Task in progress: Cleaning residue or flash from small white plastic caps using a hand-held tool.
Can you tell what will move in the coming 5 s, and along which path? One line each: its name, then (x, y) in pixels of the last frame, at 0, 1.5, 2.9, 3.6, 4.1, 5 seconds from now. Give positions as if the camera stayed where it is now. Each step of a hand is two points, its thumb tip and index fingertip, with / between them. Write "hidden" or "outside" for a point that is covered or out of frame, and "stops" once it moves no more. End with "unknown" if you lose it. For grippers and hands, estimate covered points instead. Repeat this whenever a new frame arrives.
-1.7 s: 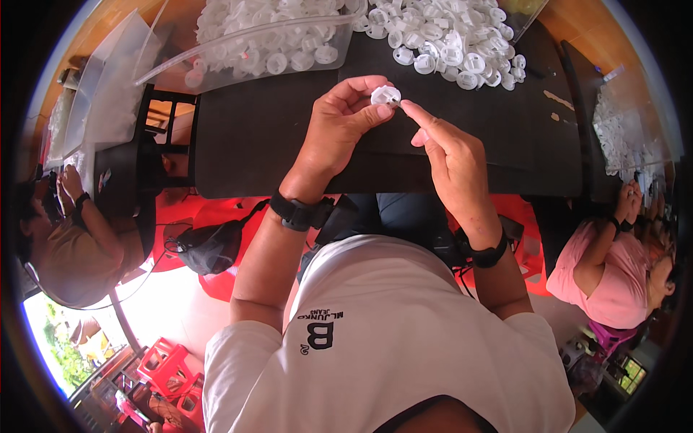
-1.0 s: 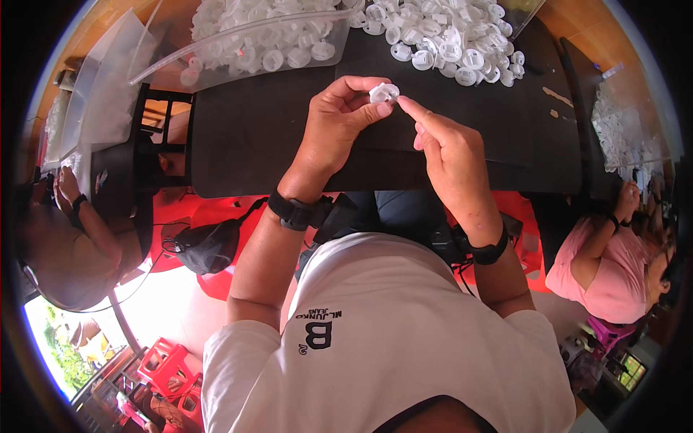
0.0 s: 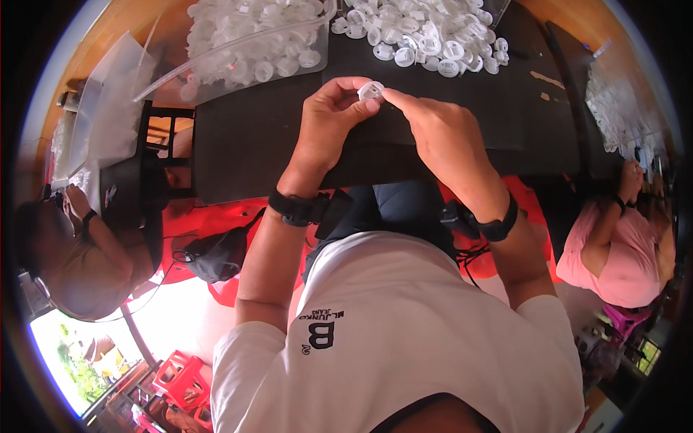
thin metal scraping tool: hidden (400, 84) (386, 108) (383, 110) (385, 107) (413, 101)
left hand: (374, 102)/(370, 84) (382, 111)/(379, 88) (374, 112)/(367, 86) (383, 117)/(377, 93) (374, 111)/(367, 87) (367, 108)/(363, 84)
right hand: (411, 115)/(391, 94) (389, 107)/(384, 95) (411, 127)/(392, 104) (415, 132)/(396, 109) (423, 127)/(395, 103) (416, 118)/(404, 87)

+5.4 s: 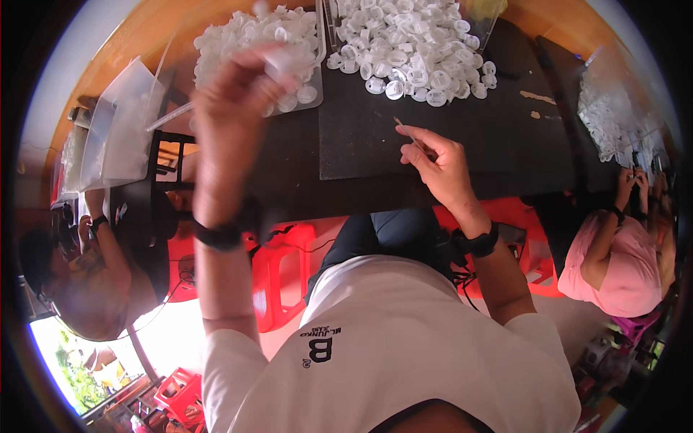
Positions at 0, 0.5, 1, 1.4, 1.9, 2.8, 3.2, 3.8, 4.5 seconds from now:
small white plastic cap: hidden hidden (376, 78) (384, 124) (378, 128) (375, 132) (380, 133) (380, 120) (371, 130)
thin metal scraping tool: (409, 132) (435, 127) (437, 112) (411, 109) (400, 118) (389, 122) (391, 126) (418, 116) (398, 124)
left hand: (289, 80)/(280, 50) (412, 67)/(421, 52) (377, 89)/(382, 67) (377, 132)/(381, 110) (372, 134)/(371, 118) (372, 131)/(375, 124) (371, 133)/(373, 131) (369, 121)/(371, 105) (375, 138)/(375, 119)
right hand: (405, 149)/(400, 129) (420, 139)/(413, 127) (419, 127)/(417, 106) (388, 119)/(388, 104) (383, 138)/(384, 121) (379, 141)/(384, 123) (384, 142)/(388, 127) (380, 135)/(391, 118) (376, 138)/(381, 121)

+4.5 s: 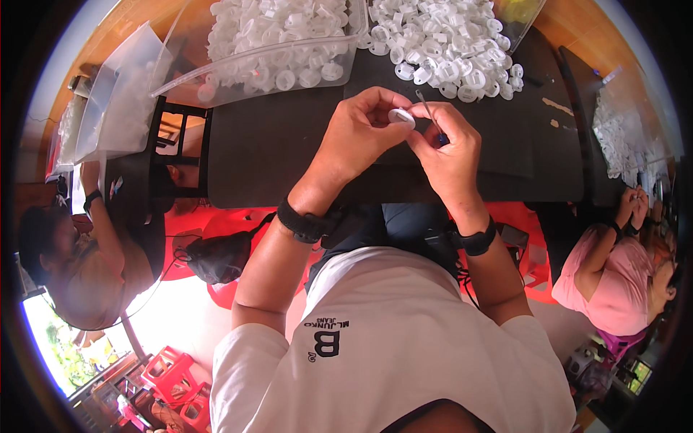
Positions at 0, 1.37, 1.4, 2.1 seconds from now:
small white plastic cap: (402, 118) (413, 116) (414, 114) (381, 108)
thin metal scraping tool: (431, 116) (448, 105) (448, 103) (440, 119)
left hand: (406, 127)/(406, 107) (406, 125)/(410, 109) (404, 122)/(407, 104) (378, 119)/(381, 98)
right hand: (406, 127)/(415, 111) (409, 130)/(416, 117) (409, 129)/(416, 116) (437, 134)/(431, 117)

